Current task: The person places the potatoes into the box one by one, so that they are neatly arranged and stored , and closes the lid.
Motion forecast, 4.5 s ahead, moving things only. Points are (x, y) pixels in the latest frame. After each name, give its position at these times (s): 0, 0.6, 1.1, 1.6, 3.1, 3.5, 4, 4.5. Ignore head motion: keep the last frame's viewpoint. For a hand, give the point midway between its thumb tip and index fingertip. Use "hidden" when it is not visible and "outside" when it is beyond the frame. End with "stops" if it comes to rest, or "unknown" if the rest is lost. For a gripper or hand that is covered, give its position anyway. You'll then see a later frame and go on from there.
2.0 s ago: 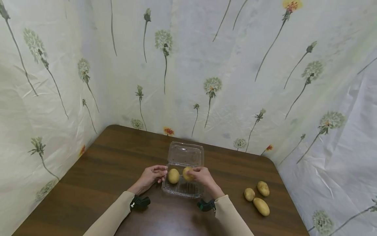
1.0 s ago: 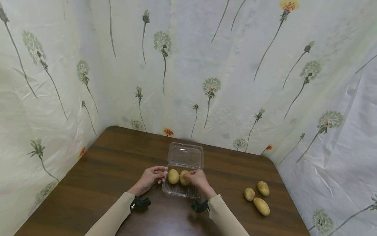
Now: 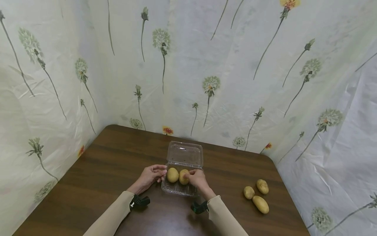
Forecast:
right hand: (193, 173) (194, 173) (193, 172) (193, 172) (199, 170) (208, 172) (221, 173) (227, 175)

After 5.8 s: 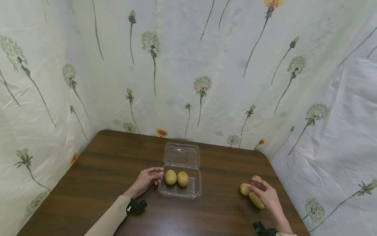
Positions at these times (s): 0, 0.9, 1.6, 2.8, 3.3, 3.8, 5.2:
long yellow potato: (256, 200) (256, 200) (256, 200) (256, 201) (257, 201) hidden (252, 191)
right hand: (254, 179) (264, 184) (262, 188) (259, 193) (259, 193) unknown

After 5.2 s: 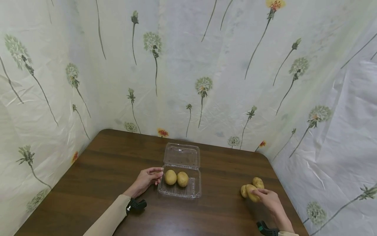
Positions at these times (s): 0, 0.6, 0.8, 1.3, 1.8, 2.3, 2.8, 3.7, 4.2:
long yellow potato: (252, 193) (244, 189) (240, 187) (229, 181) (220, 176) (213, 173) (206, 171) (196, 173) (193, 174)
right hand: (258, 186) (249, 183) (245, 181) (234, 175) (225, 171) (220, 168) (212, 166) (203, 168) (201, 169)

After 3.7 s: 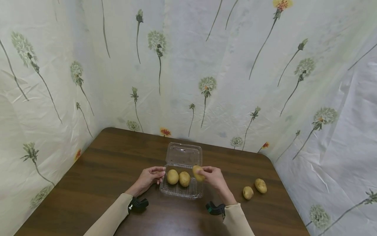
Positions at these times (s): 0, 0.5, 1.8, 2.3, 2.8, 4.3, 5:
long yellow potato: (199, 173) (196, 174) (192, 177) (191, 177) (191, 177) (193, 180) (193, 180)
right hand: (206, 168) (203, 169) (199, 172) (199, 170) (199, 171) (199, 175) (200, 175)

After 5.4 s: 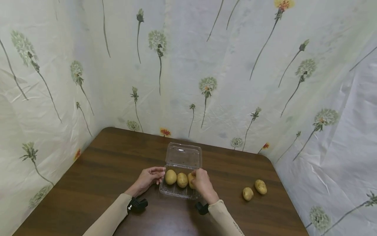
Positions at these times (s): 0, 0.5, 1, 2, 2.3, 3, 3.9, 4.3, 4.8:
right hand: (200, 175) (200, 176) (197, 174) (200, 172) (202, 171) (214, 167) (234, 170) (242, 173) (249, 176)

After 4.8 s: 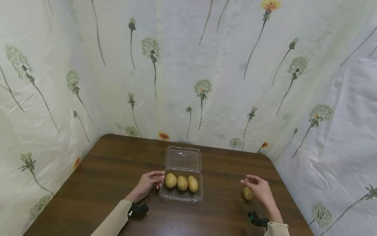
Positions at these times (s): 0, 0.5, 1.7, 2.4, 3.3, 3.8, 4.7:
small round potato: (248, 193) (248, 193) (248, 193) (245, 191) (242, 190) (237, 185) (221, 177)
right hand: (249, 175) (251, 177) (255, 186) (251, 188) (248, 187) (243, 182) (228, 174)

